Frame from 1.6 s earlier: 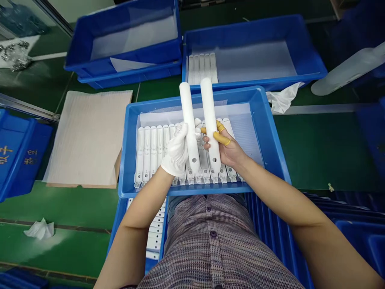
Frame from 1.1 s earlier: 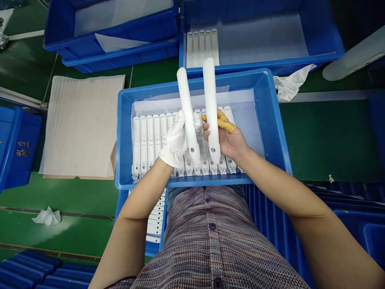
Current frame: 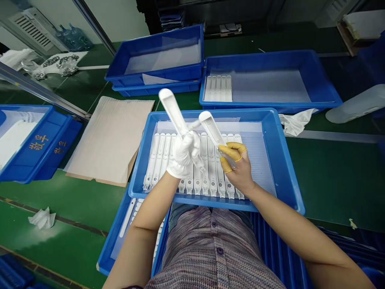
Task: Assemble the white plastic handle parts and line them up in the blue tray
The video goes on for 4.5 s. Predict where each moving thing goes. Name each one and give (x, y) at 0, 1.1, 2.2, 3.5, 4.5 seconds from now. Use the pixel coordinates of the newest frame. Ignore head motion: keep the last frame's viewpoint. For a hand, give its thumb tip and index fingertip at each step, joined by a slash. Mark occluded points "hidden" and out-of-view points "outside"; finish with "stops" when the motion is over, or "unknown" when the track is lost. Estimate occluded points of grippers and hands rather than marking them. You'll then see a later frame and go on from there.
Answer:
white plastic handle part: (182, 128) (211, 155) (212, 163) (213, 163) (209, 165)
white plastic handle part: (218, 141) (255, 167) stops
left hand: (194, 132)/(202, 121) (225, 151)/(220, 144) (202, 127)/(215, 135) (201, 120)/(201, 148) (177, 122)/(204, 147)
right hand: (222, 158)/(216, 148) (217, 175)/(210, 172) (217, 180)/(213, 184) (218, 180)/(211, 183) (213, 183)/(216, 178)

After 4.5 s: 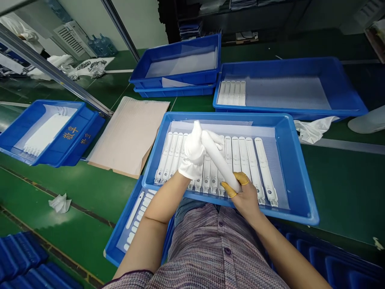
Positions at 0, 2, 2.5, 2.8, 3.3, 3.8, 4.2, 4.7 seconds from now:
white plastic handle part: (221, 163) (222, 128) (231, 129) stops
blue plastic tray: (229, 165) (229, 165) (230, 156) (232, 155) (236, 156) (239, 156) (242, 159) (241, 160)
left hand: (196, 120)/(218, 144) (166, 146)/(168, 144) unknown
right hand: (223, 182)/(226, 178) (239, 133)/(231, 129) (292, 167)/(286, 158) (291, 166)/(285, 160) (290, 167)/(282, 161) (288, 167)/(281, 161) stops

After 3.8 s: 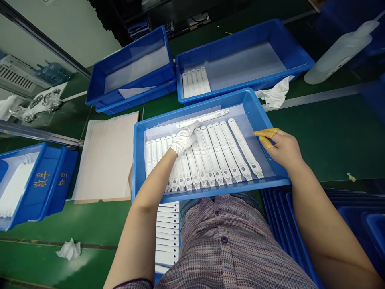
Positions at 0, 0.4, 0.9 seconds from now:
left hand: (194, 137)/(200, 123) (210, 135)/(217, 121) (210, 168)/(218, 151)

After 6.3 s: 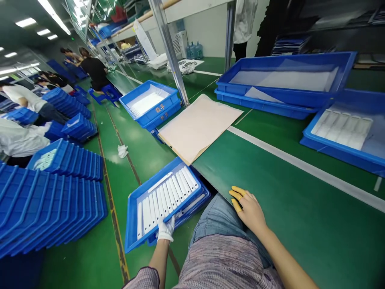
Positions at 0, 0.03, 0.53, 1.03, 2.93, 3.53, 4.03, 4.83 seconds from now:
blue plastic tray: (164, 203) (162, 204) (114, 239) (202, 203) (371, 238) stops
white plastic handle part: (140, 220) (140, 220) (140, 220) (140, 220) (236, 174) (225, 157) (286, 167) (286, 177)
white plastic handle part: hidden hidden (72, 262) (72, 262) (247, 184) (236, 162) (335, 191) (331, 189)
left hand: (165, 215)/(166, 210) (165, 215)/(166, 210) (121, 266)/(118, 245) (185, 247)/(183, 222) (251, 163)/(252, 156) (268, 188)/(263, 188) (315, 161)/(325, 167) (293, 168)/(309, 168)
right hand: (233, 199)/(229, 194) (234, 199)/(229, 194) (194, 204)/(197, 183) (306, 267)/(298, 219) (256, 149)/(257, 150) (289, 159)/(277, 144) (364, 191)/(350, 181) (330, 190)/(333, 180)

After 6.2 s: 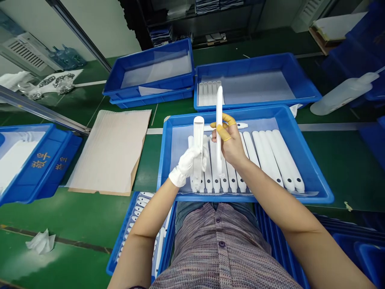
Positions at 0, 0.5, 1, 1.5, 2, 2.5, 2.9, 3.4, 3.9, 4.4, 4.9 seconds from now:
white plastic handle part: (197, 153) (182, 156) (172, 157) stops
white plastic handle part: (220, 131) (191, 162) (176, 161) (175, 148) stops
white plastic handle part: (192, 161) (192, 161) (192, 161) (186, 157) (173, 141) (183, 153) (180, 137) (183, 130) (192, 137) (193, 139) (183, 135)
white plastic handle part: (202, 175) (202, 175) (202, 175) (193, 159) (182, 134) (193, 147) (192, 131) (204, 130) (210, 142) (207, 134) (201, 132)
right hand: (216, 126)/(218, 115) (191, 160)/(190, 145) (184, 145)/(181, 144) (178, 126)/(178, 130) (195, 172)/(190, 161) (206, 177)/(198, 168) (208, 174)/(197, 165) (207, 146)/(208, 130) (211, 145)/(208, 136) (209, 147)/(207, 133) (205, 154)/(202, 140)

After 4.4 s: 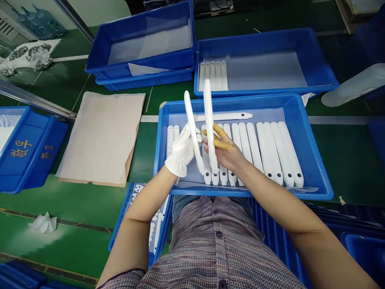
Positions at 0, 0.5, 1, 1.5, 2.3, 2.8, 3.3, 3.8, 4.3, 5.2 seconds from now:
white plastic handle part: (194, 133) (183, 130) (181, 159) (182, 146) stops
white plastic handle part: (210, 126) (203, 123) (198, 154) (191, 155) (188, 168) stops
white plastic handle part: (206, 161) (206, 161) (206, 161) (205, 156) (195, 149) (188, 130) (195, 132) (198, 137) hidden (103, 131)
white plastic handle part: (215, 170) (215, 170) (215, 170) (214, 154) (204, 134) (216, 123) (212, 131) (210, 130) (204, 126) (189, 138)
left hand: (190, 123)/(198, 125) (195, 132)/(198, 143) (189, 145)/(186, 132) (191, 151)/(190, 139) (207, 129)/(208, 117) (190, 125)/(200, 124) (195, 128)/(201, 127) (194, 129)/(198, 128) (196, 136)/(200, 145) (172, 119)/(172, 128)
right hand: (211, 141)/(209, 124) (206, 147)/(203, 132) (199, 157)/(195, 144) (201, 128)/(201, 126) (202, 156)/(201, 148) (213, 135)/(211, 123) (212, 135)/(212, 129) (211, 140)/(210, 127) (207, 149)/(204, 132) (212, 151)/(198, 141)

